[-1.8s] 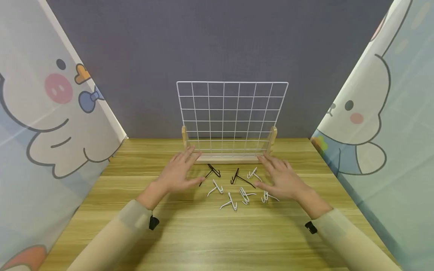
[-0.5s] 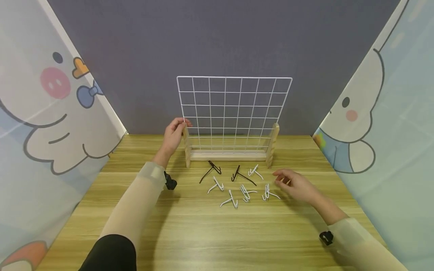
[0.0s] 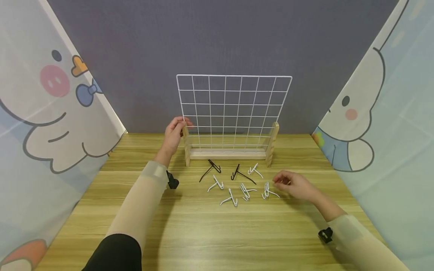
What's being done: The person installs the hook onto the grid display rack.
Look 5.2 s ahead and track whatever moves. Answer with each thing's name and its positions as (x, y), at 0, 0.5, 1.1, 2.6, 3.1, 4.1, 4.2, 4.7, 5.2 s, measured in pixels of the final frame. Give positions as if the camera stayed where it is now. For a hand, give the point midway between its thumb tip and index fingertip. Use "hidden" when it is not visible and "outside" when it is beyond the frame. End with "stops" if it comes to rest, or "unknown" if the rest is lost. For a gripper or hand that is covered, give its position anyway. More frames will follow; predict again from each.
white metal hook: (269, 191) (267, 191) (268, 190) (268, 190) (269, 190) (262, 157) (262, 155) (255, 144) (249, 132)
right hand: (276, 186) (273, 195) (272, 195) (273, 196) (274, 196) (265, 165) (264, 163) (256, 149) (250, 137)

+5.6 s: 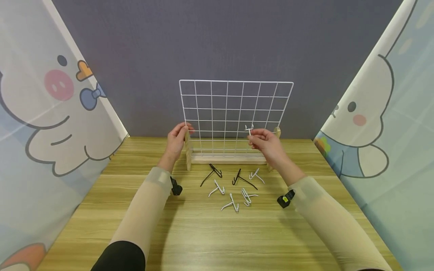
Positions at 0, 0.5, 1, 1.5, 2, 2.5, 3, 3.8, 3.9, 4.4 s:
right hand: (250, 135) (247, 131) (245, 129) (245, 129) (244, 130) (245, 129) (252, 130) (263, 150) (263, 153) (264, 161)

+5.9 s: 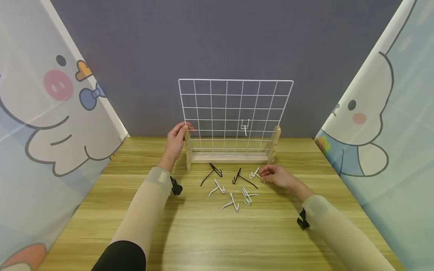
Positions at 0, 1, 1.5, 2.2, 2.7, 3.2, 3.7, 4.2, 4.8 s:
white metal hook: (256, 174) (256, 173) (256, 173) (256, 174) (256, 174) (256, 172) (256, 164) (252, 159) (235, 151)
right hand: (261, 179) (260, 180) (260, 180) (260, 180) (260, 180) (260, 178) (259, 171) (255, 165) (238, 157)

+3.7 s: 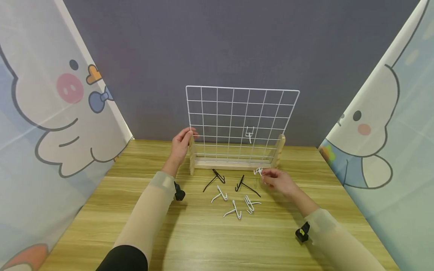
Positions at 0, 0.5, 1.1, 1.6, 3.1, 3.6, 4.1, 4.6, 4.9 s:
white metal hook: (259, 172) (256, 167) (239, 158) (226, 146) (221, 130) stops
right hand: (263, 179) (258, 173) (241, 164) (225, 151) (218, 134) (218, 134) (222, 136) (227, 146) (236, 154)

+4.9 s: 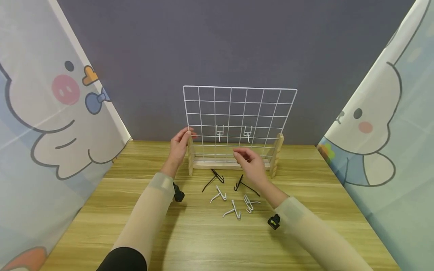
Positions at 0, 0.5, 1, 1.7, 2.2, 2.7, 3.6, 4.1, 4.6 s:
right hand: (234, 154) (246, 170) (253, 180) (247, 185) stops

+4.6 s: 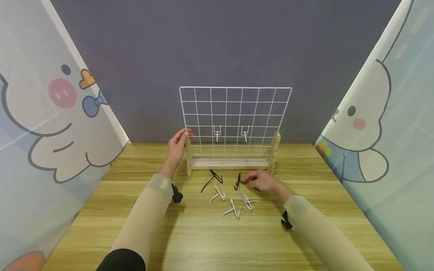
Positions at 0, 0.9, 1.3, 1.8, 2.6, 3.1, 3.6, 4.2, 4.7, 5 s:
black metal hook: (241, 182) (255, 171) (259, 168) (263, 164) (266, 144) (267, 133) (263, 125) stops
right hand: (245, 187) (257, 175) (261, 172) (264, 167) (267, 149) (267, 136) (264, 128) stops

